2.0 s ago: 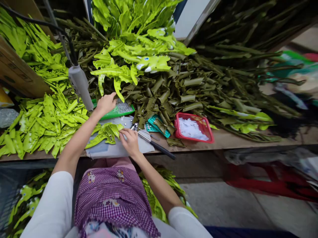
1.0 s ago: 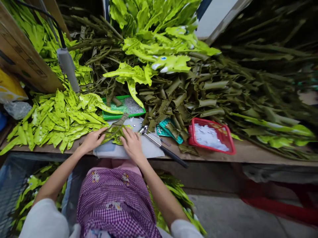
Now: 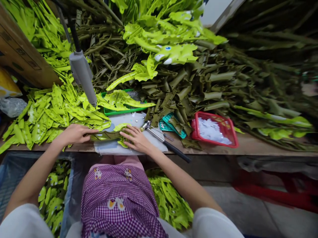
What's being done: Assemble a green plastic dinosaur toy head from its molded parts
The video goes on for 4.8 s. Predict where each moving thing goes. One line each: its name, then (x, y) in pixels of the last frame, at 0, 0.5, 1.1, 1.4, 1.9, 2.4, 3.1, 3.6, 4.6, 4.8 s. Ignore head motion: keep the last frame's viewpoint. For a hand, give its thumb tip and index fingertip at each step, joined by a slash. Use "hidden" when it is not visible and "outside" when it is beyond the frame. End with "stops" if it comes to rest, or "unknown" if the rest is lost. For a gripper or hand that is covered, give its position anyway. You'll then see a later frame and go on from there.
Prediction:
dark olive curved plastic strip: (103, 136) (97, 133) (94, 134) (93, 136) (92, 133) (95, 136) stops
left hand: (89, 135)/(98, 131) (118, 133)/(116, 128) (118, 134)/(110, 127) (118, 134)/(112, 131) (115, 135)/(112, 127) (92, 134)/(91, 136) (106, 158)/(108, 151) (122, 140)/(127, 134) (122, 143)/(122, 141) (123, 142)/(122, 139)
right hand: (124, 143)/(120, 133) (125, 143)/(119, 134) (124, 141)/(120, 132) (125, 143)/(121, 134) (126, 143)/(122, 133) (128, 145)/(123, 136) (134, 142)/(133, 141) (124, 137)/(125, 132) (125, 142)/(124, 142) (125, 140)/(124, 141)

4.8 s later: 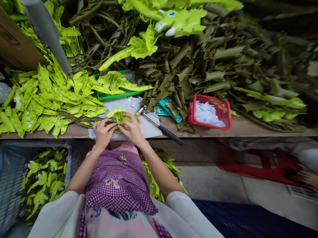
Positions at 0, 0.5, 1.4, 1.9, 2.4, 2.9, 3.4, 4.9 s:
left hand: (117, 128)/(116, 125) (111, 130)/(113, 126) (108, 131)/(114, 126) (109, 131)/(114, 127) (110, 131)/(116, 126) (110, 130)/(116, 126) (109, 131)/(115, 125) (121, 130)/(123, 130)
right hand: (119, 126)/(119, 127) (117, 126)/(118, 128) (118, 124)/(118, 128) (116, 123)/(118, 127) (126, 127)/(126, 121) (125, 127)/(122, 125) (126, 131)/(122, 128) (125, 130)/(124, 130)

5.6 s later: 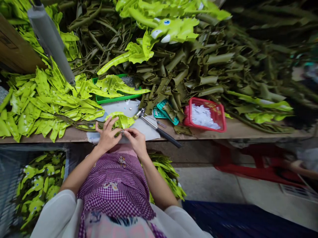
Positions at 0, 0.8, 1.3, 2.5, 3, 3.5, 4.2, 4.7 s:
green hollow dinosaur head half: (121, 120) (120, 121) (120, 121) (121, 122) (121, 120) (121, 120) (115, 122) (115, 123)
left hand: (122, 133)/(122, 131) (115, 132)/(114, 133) (116, 132)/(114, 133) (113, 135)/(114, 134) (114, 132)/(115, 131) (116, 127)/(113, 126) (114, 127)/(112, 126) (111, 124)/(109, 120)

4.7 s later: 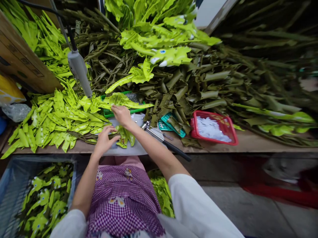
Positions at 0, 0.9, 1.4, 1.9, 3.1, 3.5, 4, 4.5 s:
dark olive curved plastic strip: (90, 138) (83, 137) stops
green dinosaur head half with blue eye: (94, 104) (128, 131) (150, 151) (123, 138) (123, 134) stops
left hand: (119, 136)/(117, 133) (142, 139)/(139, 135) (137, 166)/(137, 155) (107, 143)/(109, 138) (111, 143)/(113, 138) (106, 147)/(102, 138) (98, 137)/(98, 137) (99, 140)/(98, 141)
right hand: (113, 111)/(110, 109) (150, 150)/(147, 143) (191, 170)/(198, 167) (137, 139)/(137, 130) (135, 139)/(136, 132) (119, 136)/(116, 127) (123, 126)/(120, 119) (127, 109)/(126, 105)

